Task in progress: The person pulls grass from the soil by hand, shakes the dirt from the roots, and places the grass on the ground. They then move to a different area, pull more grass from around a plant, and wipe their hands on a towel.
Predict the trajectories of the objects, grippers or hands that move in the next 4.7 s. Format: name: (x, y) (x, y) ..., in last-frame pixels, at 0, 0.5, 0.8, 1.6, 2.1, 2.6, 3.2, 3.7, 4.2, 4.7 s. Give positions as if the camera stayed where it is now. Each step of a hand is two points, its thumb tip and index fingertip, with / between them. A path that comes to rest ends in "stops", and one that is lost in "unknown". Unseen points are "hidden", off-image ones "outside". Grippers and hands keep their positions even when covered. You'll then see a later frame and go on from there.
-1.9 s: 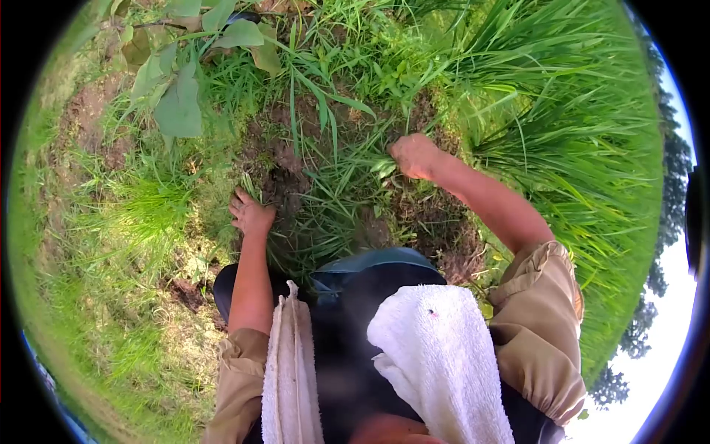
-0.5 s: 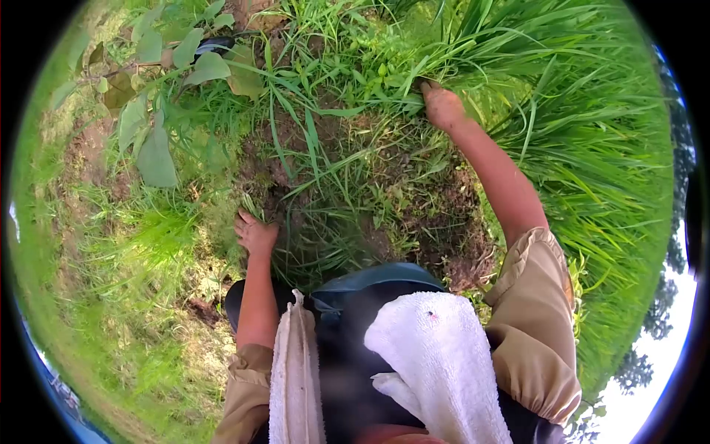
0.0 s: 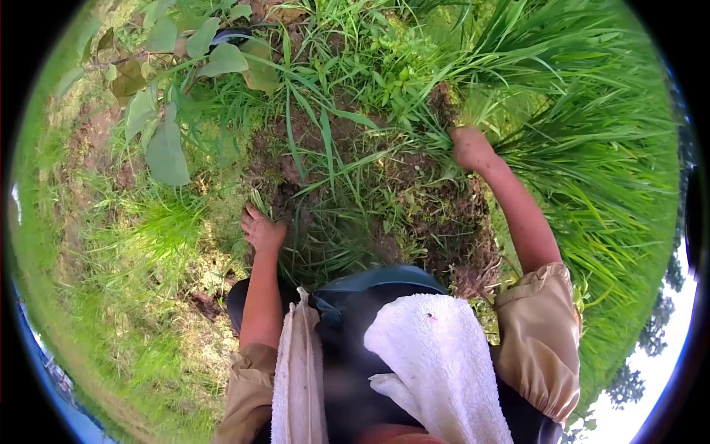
right hand: (458, 148)/(451, 139) (402, 116)/(390, 99) (372, 158)/(358, 150) (367, 131)/(370, 117) (384, 117)/(376, 102) (389, 91)/(387, 79) (400, 105)/(398, 93) (406, 95)/(403, 85) (392, 165)/(386, 157) (393, 124)/(386, 118)

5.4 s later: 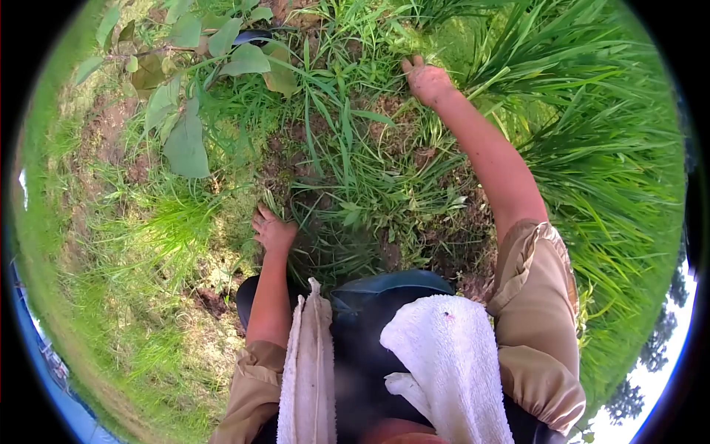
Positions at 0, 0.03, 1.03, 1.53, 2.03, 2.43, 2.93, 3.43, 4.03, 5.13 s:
green grass handful: hidden hidden hidden hidden hidden hidden hidden hidden (356, 16) (311, 5)
right hand: (421, 79)/(406, 66) (420, 76)/(408, 67) (389, 89)/(382, 76) (404, 68)/(391, 55) (377, 74)/(382, 62) (376, 93)/(377, 81) (373, 106)/(371, 93) (357, 142)/(351, 140) (336, 97)/(329, 90) (332, 25)/(337, 21)

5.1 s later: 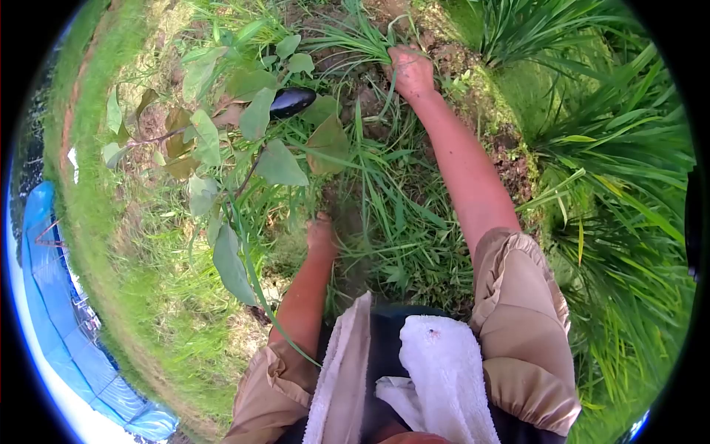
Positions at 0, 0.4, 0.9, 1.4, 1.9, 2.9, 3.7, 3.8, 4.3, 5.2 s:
long-bladed grass clump: hidden (382, 20) (412, 52) (447, 62) (330, 148) (465, 149) (469, 162) (467, 165) (464, 163) (458, 149)
green grass handful: (361, 44) (365, 172) (380, 174) (380, 174) hidden hidden hidden hidden hidden hidden
left hand: (334, 236)/(318, 215) (331, 223)/(316, 220) (332, 233)/(310, 214) (332, 229)/(318, 218) (334, 230)/(320, 214) (359, 156)/(355, 151) (385, 226)/(396, 218) (372, 228)/(381, 216) (376, 366)/(407, 355) outside
right hand: (388, 67)/(394, 61) (403, 171)/(402, 156) (431, 80)/(431, 72) (431, 104)/(428, 100) (357, 149)/(358, 144) (469, 180)/(473, 161) (469, 175)/(476, 167) (468, 174)/(475, 165) (473, 175)/(473, 158) (471, 170)/(474, 159)

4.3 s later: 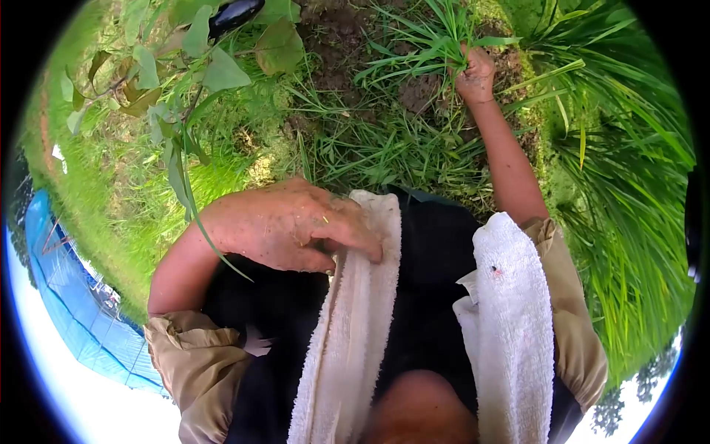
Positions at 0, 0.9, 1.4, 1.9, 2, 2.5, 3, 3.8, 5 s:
long-bladed grass clump: (439, 47) (431, 30) (427, 30) (420, 26) (419, 25) (413, 25) stops
left hand: (335, 269)/(370, 255) outside/(389, 442) (314, 81)/(320, 64) (340, 118)/(340, 116) (311, 84)/(312, 76) (308, 88)/(304, 81) (299, 44)/(294, 27) (278, 40)/(274, 27) (247, 40)/(242, 31)
right hand: (456, 65)/(453, 46) (453, 59)/(454, 46) (444, 58)/(450, 43) stops

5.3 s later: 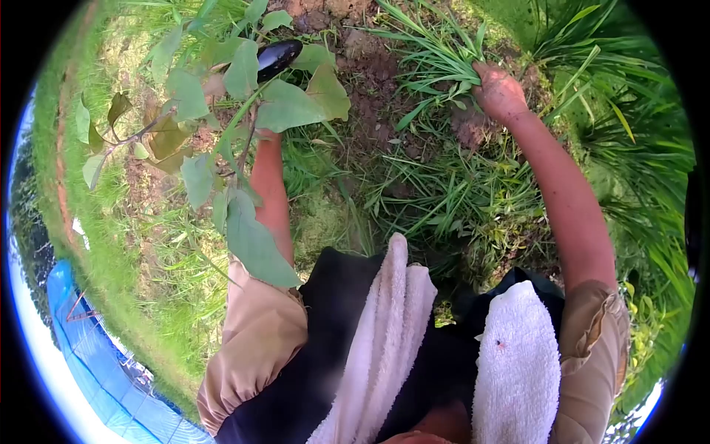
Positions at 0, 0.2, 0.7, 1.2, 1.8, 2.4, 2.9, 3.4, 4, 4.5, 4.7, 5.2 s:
long-bladed grass clump: (446, 60) (445, 64) (444, 54) (544, 32) (559, 6) (415, 106) stops
small weed bunch with roots: hidden (311, 134) (310, 179) (414, 68) (398, 204) hidden hidden hidden hidden hidden hidden hidden
left hand: (276, 103)/(268, 97) (327, 137)/(318, 129) (309, 154)/(308, 143) (437, 92)/(437, 66) (364, 205)/(365, 197) (282, 211)/(275, 197) (302, 198)/(298, 188) (304, 238)/(295, 229) (290, 238)/(283, 231) (290, 235)/(280, 232) (308, 243)/(300, 243) (298, 256)/(279, 247)
right hand: (475, 87)/(473, 64) (476, 86)/(473, 63) (475, 83)/(474, 66) (520, 84)/(511, 50) (570, 79)/(588, 37) (459, 140)/(447, 116) (457, 138)/(450, 117) (456, 132)/(448, 111) (455, 131)/(446, 109) (447, 128)/(443, 102) (447, 132)/(443, 105) (448, 126)/(443, 103)

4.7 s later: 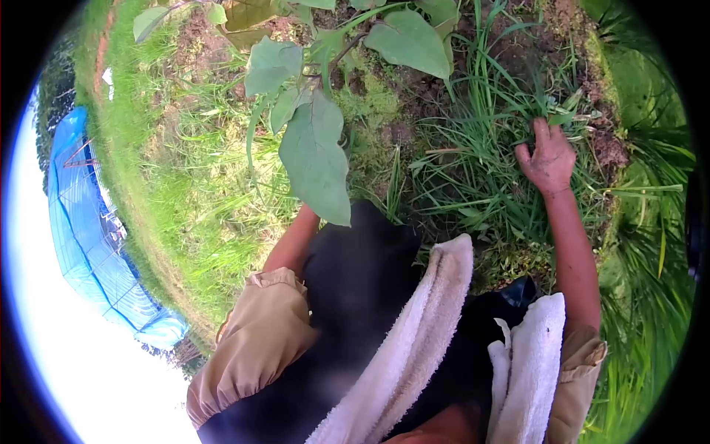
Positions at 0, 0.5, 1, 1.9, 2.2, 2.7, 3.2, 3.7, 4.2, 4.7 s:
bright green grass tuft: (270, 166) (263, 159) (312, 174) hidden hidden hidden (346, 169) (450, 217) (548, 298) (542, 274)
brown soil clod: hidden hidden hidden hidden hidden hidden hidden (467, 126) (542, 257) (563, 332)
left hand: (339, 170)/(331, 165) (323, 176)/(308, 160) (314, 171)/(309, 164) (301, 129)/(295, 116) (327, 153)/(317, 140) (301, 169)/(293, 156) (347, 192)/(341, 187) (463, 179)/(470, 137) (596, 305)/(598, 294) (555, 263)/(560, 253)
right hand: (525, 146)/(535, 122) (529, 142)/(536, 121) (531, 145)/(538, 123) (534, 148)/(542, 129) (532, 145)/(541, 125) (531, 145)/(537, 127) (533, 151)/(542, 133) (537, 197)/(523, 150) (581, 281)/(597, 239) (561, 335)/(583, 323)

